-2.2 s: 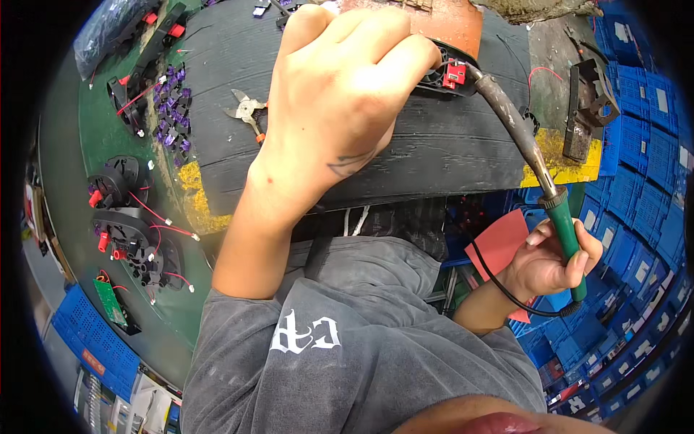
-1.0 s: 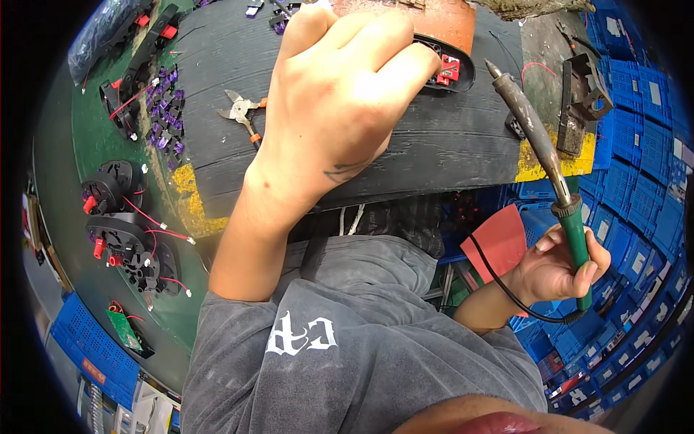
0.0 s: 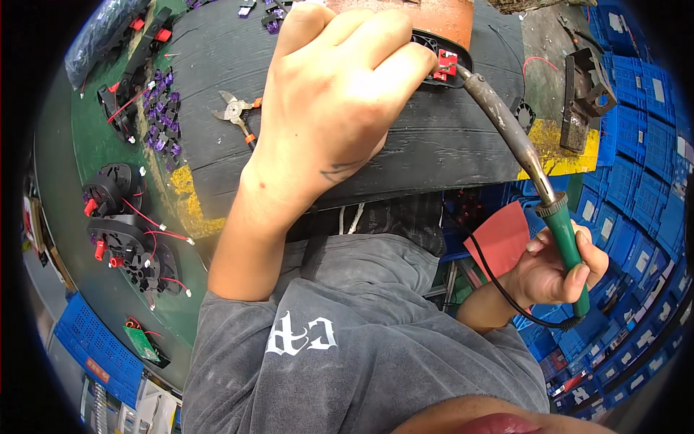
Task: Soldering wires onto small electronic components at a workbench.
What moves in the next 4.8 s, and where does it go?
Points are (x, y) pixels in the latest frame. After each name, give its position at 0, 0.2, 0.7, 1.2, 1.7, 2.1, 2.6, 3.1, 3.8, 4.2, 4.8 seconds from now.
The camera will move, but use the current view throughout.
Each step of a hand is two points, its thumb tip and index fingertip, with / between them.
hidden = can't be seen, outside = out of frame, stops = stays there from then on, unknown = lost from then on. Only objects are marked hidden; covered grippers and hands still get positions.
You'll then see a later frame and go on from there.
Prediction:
left hand: (430, 74)/(440, 68) (423, 68)/(436, 60) (414, 69)/(431, 51) (420, 68)/(436, 49) (415, 71)/(429, 50) (412, 72)/(429, 54) (419, 75)/(434, 71) (420, 73)/(435, 70) (413, 71)/(427, 57) (420, 67)/(429, 55) (426, 63)/(432, 54)

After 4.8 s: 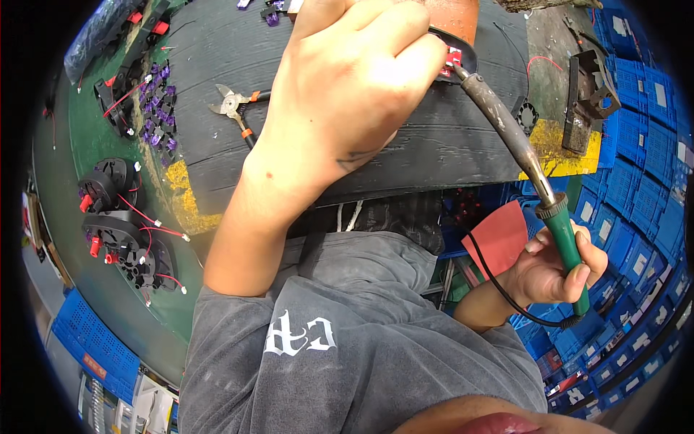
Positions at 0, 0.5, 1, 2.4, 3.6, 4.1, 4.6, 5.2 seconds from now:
green-handled soldering iron: (539, 180) (536, 180) (535, 182) (558, 190) (559, 181) (560, 191) (550, 188) (551, 143)
black oval fan housing: (448, 54) (448, 54) (448, 54) (448, 54) hidden outside outside outside
left hand: (429, 58)/(436, 49) (428, 62)/(431, 56) (427, 61)/(427, 57) (364, 70)/(370, 11) unknown
right hand: (587, 272)/(585, 231) (587, 273)/(584, 232) (587, 275)/(584, 235) (593, 277)/(587, 243) (584, 259)/(581, 233) (586, 267)/(582, 240) (580, 266)/(576, 239) (594, 214)/(578, 181)

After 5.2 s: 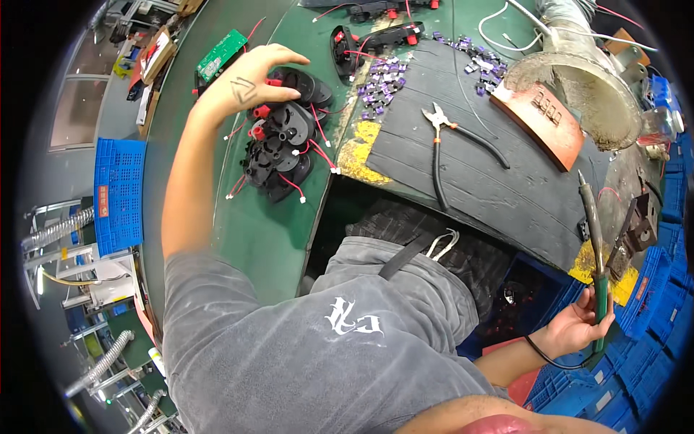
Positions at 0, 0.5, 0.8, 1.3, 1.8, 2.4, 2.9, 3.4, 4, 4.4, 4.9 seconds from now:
green-handled soldering iron: (599, 255) (588, 281) (583, 296) (570, 326) (567, 322) (582, 315) (562, 310) (570, 310) (566, 328) (586, 311) (586, 289)
solder wire: (460, 85) (460, 85) (460, 85) (460, 85) (460, 85) (467, 49) (424, 32) (238, 59) (139, 72) (561, 181) (487, 107)
black oval fan housing: (282, 87) (278, 71) (264, 38) (546, 164) stops
left hand: (293, 90)/(305, 58) (294, 70)/(290, 55) (254, 46)/(235, 45) (515, 163)/(512, 136) (525, 161)/(523, 141) (479, 110)/(504, 104) (431, 108)/(428, 75) (216, 127)/(237, 133) (118, 154)/(159, 99) (535, 170)/(548, 158) (512, 166)/(545, 159)
right hand: (613, 317)/(608, 291) (595, 349)/(596, 321) (582, 366)/(587, 338) (556, 391)/(564, 368) (556, 389)/(563, 365) (581, 379)/(586, 357) (554, 376)/(560, 355) (562, 377)/(563, 357) (552, 402)/(558, 378) (580, 388)/(589, 356) (596, 366)/(600, 337)

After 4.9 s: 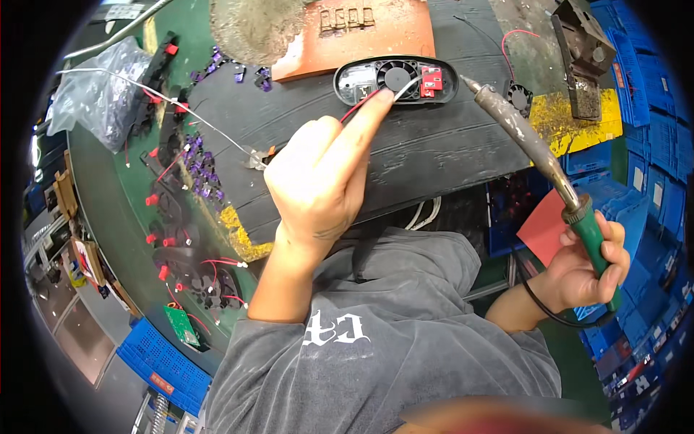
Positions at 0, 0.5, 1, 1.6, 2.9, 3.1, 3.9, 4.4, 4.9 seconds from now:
green-handled soldering iron: (562, 184) (550, 170) (550, 172) (550, 169) (553, 172) (553, 172) (562, 179) (553, 179) (551, 178)
solder wire: (244, 151) (255, 149) (259, 151) (259, 152) (256, 158) (256, 160) (259, 162) (264, 161) (267, 161)
left hand: (356, 135)/(378, 97) (367, 127)/(382, 96) (370, 131)/(385, 101) (369, 128)/(382, 97) (368, 121)/(382, 95) (369, 121)/(383, 95) (373, 126)/(390, 100) (379, 128)/(395, 101) (381, 128)/(397, 102)
right hand: (619, 277)/(609, 244) (617, 265)/(599, 229) (618, 267)/(599, 230) (617, 265)/(598, 227) (618, 270)/(599, 234) (619, 269)/(599, 233) (618, 284)/(606, 247) (617, 278)/(596, 242) (616, 275)/(593, 240)

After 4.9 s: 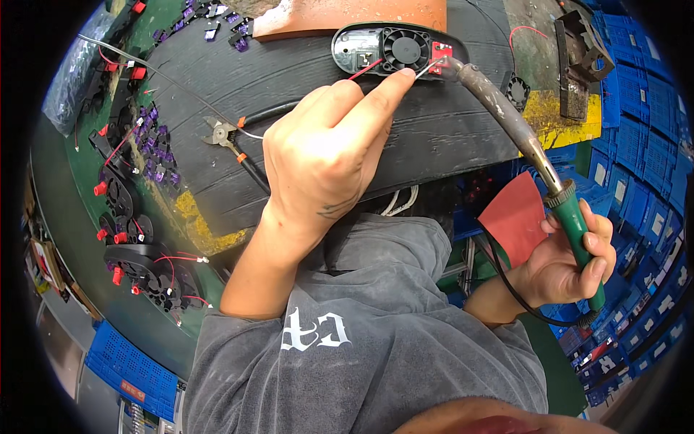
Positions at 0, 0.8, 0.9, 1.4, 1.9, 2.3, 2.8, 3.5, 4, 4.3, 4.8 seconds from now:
left hand: (377, 102)/(405, 74) (376, 99)/(401, 72) (380, 101)/(407, 74) (374, 97)/(401, 69) (373, 101)/(386, 82) (372, 103)/(389, 85) (375, 100)/(393, 81) (380, 100)/(396, 82) (385, 103)/(395, 85) (385, 103)/(396, 85) (382, 102)/(397, 80)

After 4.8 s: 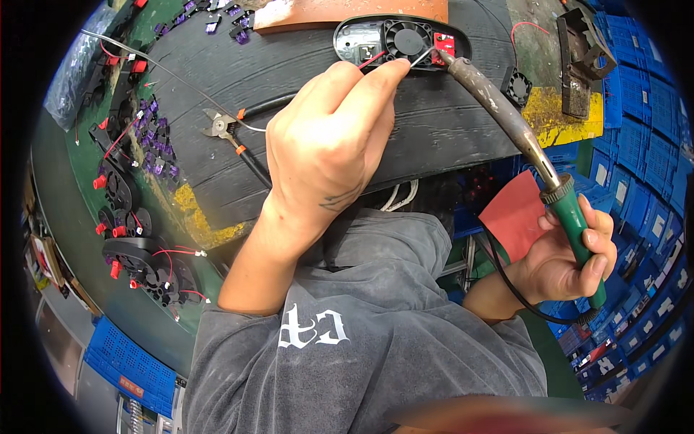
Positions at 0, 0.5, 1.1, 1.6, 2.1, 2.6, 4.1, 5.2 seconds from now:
green-handled soldering iron: (545, 168) (549, 168) (575, 175) (577, 183) (581, 168) (585, 172) (580, 155) (580, 189)
solder wire: (248, 126) (248, 128) (328, 104) (213, 142) stops
black oval fan housing: (402, 43) (402, 43) (402, 43) (421, 45) (541, 219) (59, 126) (109, 66) (109, 66)
black oval fan housing: (118, 187) (118, 187) (118, 187) (118, 187) (118, 187) (118, 187) (78, 222) (485, 125)
left hand: (381, 95)/(396, 72) (380, 96)/(397, 73) (334, 112)/(343, 93) (408, 72)/(465, 7) (509, 239)/(594, 174) unknown
right hand: (606, 266)/(586, 231) (606, 265)/(588, 232) (612, 258)/(607, 230) (602, 259)/(599, 234) (600, 250)/(596, 222) (600, 252)/(597, 221) (611, 252)/(603, 209) (596, 267)/(595, 243)

